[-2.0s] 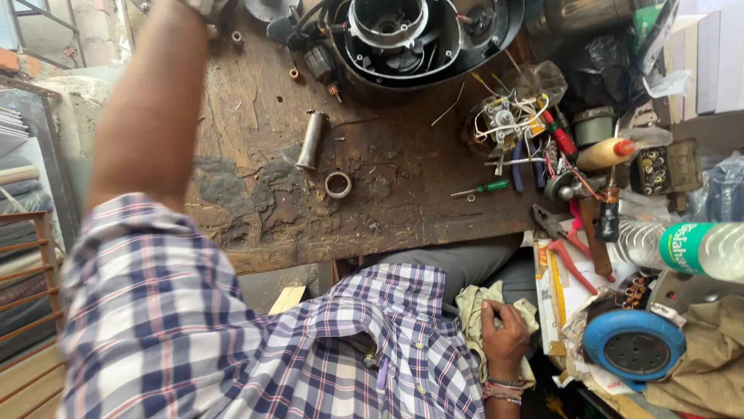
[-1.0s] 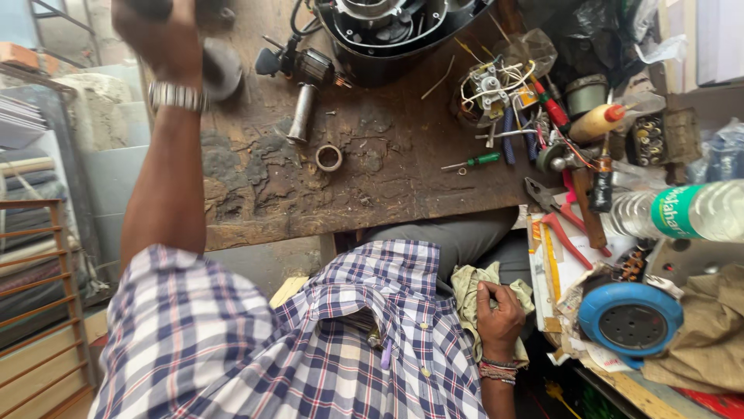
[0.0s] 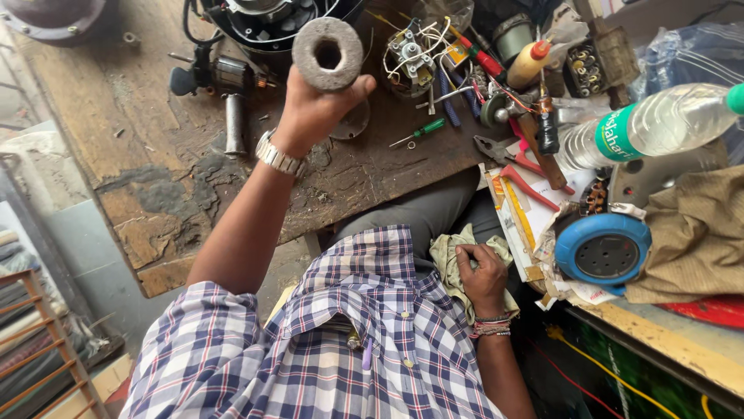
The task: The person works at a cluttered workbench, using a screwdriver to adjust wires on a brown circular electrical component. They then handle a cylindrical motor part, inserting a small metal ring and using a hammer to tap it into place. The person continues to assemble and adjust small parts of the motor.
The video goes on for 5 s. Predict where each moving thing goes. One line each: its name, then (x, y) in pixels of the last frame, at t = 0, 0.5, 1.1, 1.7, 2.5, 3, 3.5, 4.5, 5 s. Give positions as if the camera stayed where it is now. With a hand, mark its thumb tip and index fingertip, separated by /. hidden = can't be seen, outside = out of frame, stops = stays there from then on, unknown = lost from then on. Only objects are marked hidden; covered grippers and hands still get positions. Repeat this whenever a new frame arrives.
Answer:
small copper bushing: hidden hidden hidden hidden (395, 149) (393, 146) (392, 147) (384, 150) (380, 150)
left hand: (369, 89)/(353, 66) (320, 91)/(326, 80) (215, 94)/(214, 93) (210, 109)/(207, 104) (383, 150)/(399, 134) (392, 157)/(398, 134) (388, 159)/(392, 138) (375, 153)/(389, 141) (370, 152)/(387, 143)

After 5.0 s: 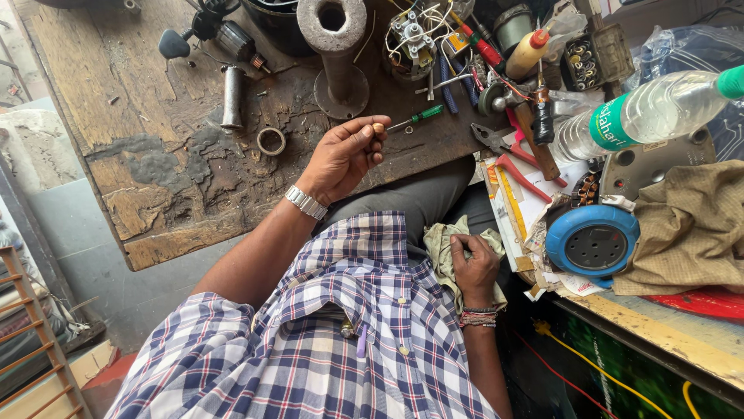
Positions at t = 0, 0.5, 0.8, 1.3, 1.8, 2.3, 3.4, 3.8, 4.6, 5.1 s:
small copper bushing: (378, 128) (378, 128) (376, 128) (372, 126) (372, 116) (359, 133) (357, 27) (359, 25) stops
ball-peen hammer with wooden handle: (536, 141) (536, 141) (536, 141) (536, 141) (536, 141) (528, 122) (521, 95) (463, 40) (423, 35) (496, 47)
left hand: (368, 128)/(385, 120) (368, 128)/(384, 121) (366, 127)/(383, 121) (361, 123)/(379, 120) (360, 114)/(373, 111) (349, 132)/(355, 130) (372, 37)/(351, 21) (373, 38)/(353, 18) (373, 38)/(348, 24) (364, 25)/(353, 9)
right hand: (454, 237)/(456, 238) (454, 237)/(457, 238) (454, 237)/(457, 238) (454, 237)/(457, 238) (464, 231)/(473, 221) (526, 156)/(537, 146) (505, 140)/(534, 114) (472, 98)/(500, 41) (431, 91)/(444, 17) (493, 103)/(527, 50)

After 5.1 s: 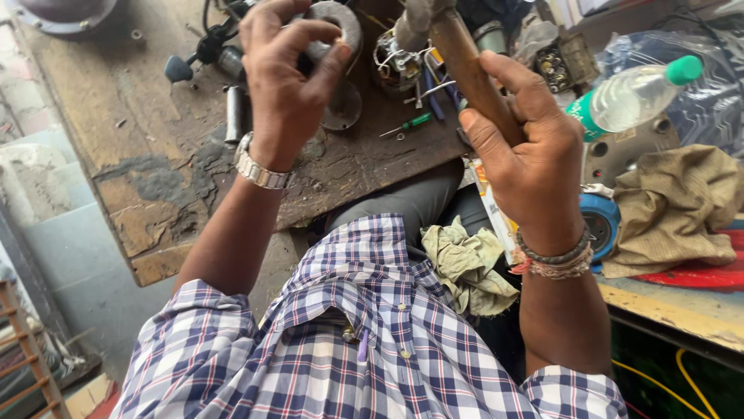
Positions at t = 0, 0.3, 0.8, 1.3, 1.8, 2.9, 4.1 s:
small copper bushing: (339, 43) (337, 48) (334, 57) (336, 54) hidden hidden (376, 165)
ball-peen hammer with wooden handle: (459, 64) (450, 64) (411, 73) (382, 55) (383, 66) (464, 147) (465, 141)
round grey-green jar lid: (487, 29) (487, 29) (487, 29) (487, 29) (487, 29) (487, 29) (487, 6)
left hand: (343, 47)/(332, 34) (341, 58)/(337, 41) (343, 69)/(327, 47) (342, 68)/(329, 49) (348, 65)/(333, 47) (376, 193)/(368, 193) (380, 169)/(373, 165)
right hand: (463, 113)/(489, 65) (462, 123)/(484, 73) (430, 130)/(444, 74) (405, 113)/(415, 52) (402, 118)/(407, 55) (482, 150)/(489, 141) (494, 2)/outside

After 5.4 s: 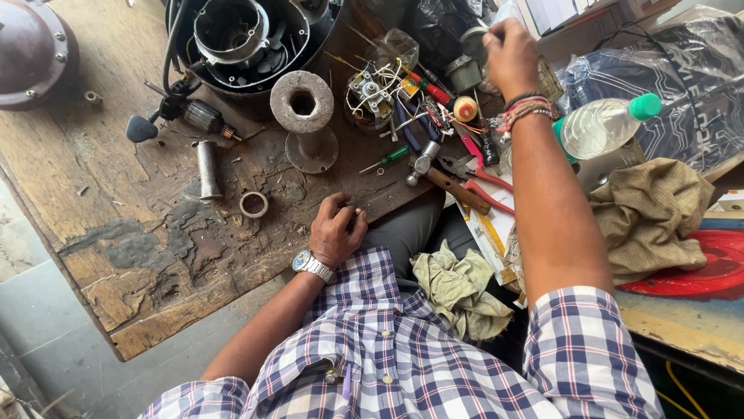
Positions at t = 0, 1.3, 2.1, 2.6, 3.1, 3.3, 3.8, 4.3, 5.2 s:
left hand: (362, 214)/(353, 211) (363, 213)/(355, 210) (362, 212)/(354, 211) (363, 212)/(354, 210) (363, 212)/(355, 210) (363, 212)/(355, 211) (364, 213)/(356, 211) (366, 215)/(359, 211) (391, 237)/(389, 236)
right hand: (484, 36)/(492, 31) (458, 78)/(467, 49) (486, 45)/(498, 36) (448, 85)/(465, 61) (450, 80)/(456, 43) (457, 73)/(468, 37) (450, 91)/(464, 51) (445, 265)/(453, 250) (387, 248)/(382, 230)

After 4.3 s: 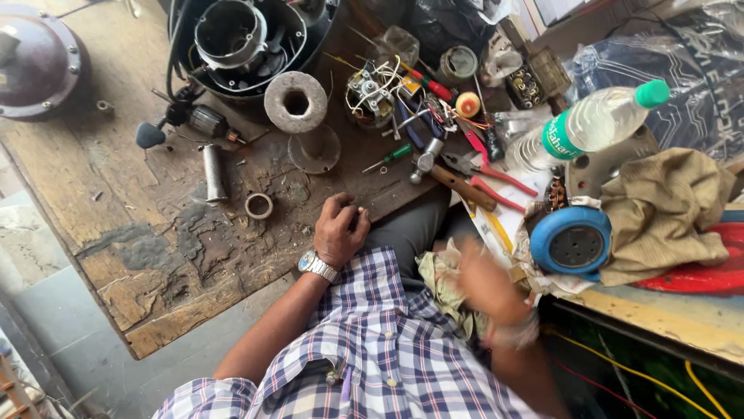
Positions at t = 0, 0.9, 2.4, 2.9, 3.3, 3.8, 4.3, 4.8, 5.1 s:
small copper bushing: hidden hidden (399, 227) (404, 184) (397, 187) (383, 204) (383, 194) (369, 201) (369, 201)
motor armature with shaft and fan disc: (207, 121) (207, 121) (299, 221) (343, 216) (339, 217) (339, 224) (346, 218) (355, 211) (355, 212)
left hand: (365, 211)/(357, 208) (390, 231)/(389, 231) (309, 227)/(297, 195) (347, 227)/(343, 192) (345, 229)/(340, 192) (352, 238)/(347, 199) (364, 237)/(350, 198) (378, 224)/(361, 190) (379, 226)/(361, 192)
right hand: (449, 257)/(457, 240) (386, 242)/(379, 224) (395, 234)/(396, 221) (404, 194)/(406, 177) (397, 196)/(396, 180) (381, 216)/(379, 200) (386, 210)/(386, 186) (360, 214)/(366, 195) (361, 214)/(367, 197)

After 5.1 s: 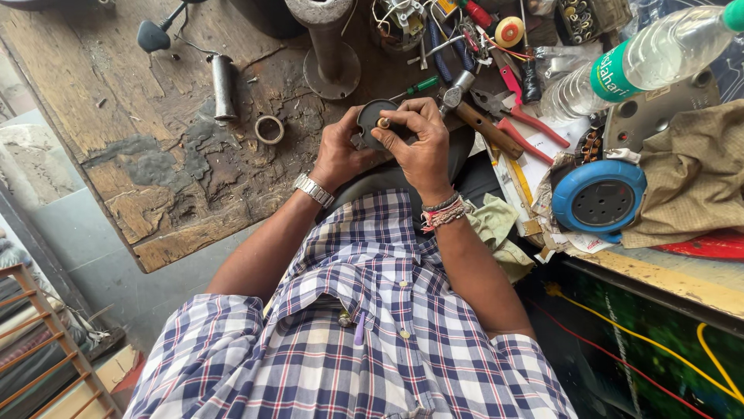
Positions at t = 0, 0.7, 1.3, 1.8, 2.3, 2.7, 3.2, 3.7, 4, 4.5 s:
small copper bushing: (384, 122) (383, 123) (389, 122) (388, 133) (471, 118) (422, 111) (369, 103) stops
motor armature with shaft and fan disc: (367, 130) (367, 131) (370, 130) (348, 138) (278, 146) (316, 139) (331, 131) (327, 132) stops
left hand: (390, 153)/(376, 111) (385, 154)/(375, 114) (382, 154)/(379, 111) (347, 158)/(356, 119) (293, 168)/(294, 141) (335, 155)/(323, 131) (345, 141)/(329, 113) (342, 140)/(324, 113) stops
right hand: (373, 133)/(383, 114) (372, 134)/(381, 115) (379, 131)/(384, 114) (383, 138)/(383, 125) (455, 121)/(458, 112) (361, 116)/(369, 98) (493, 54)/(497, 51) (531, 7)/outside (539, 3)/outside outside

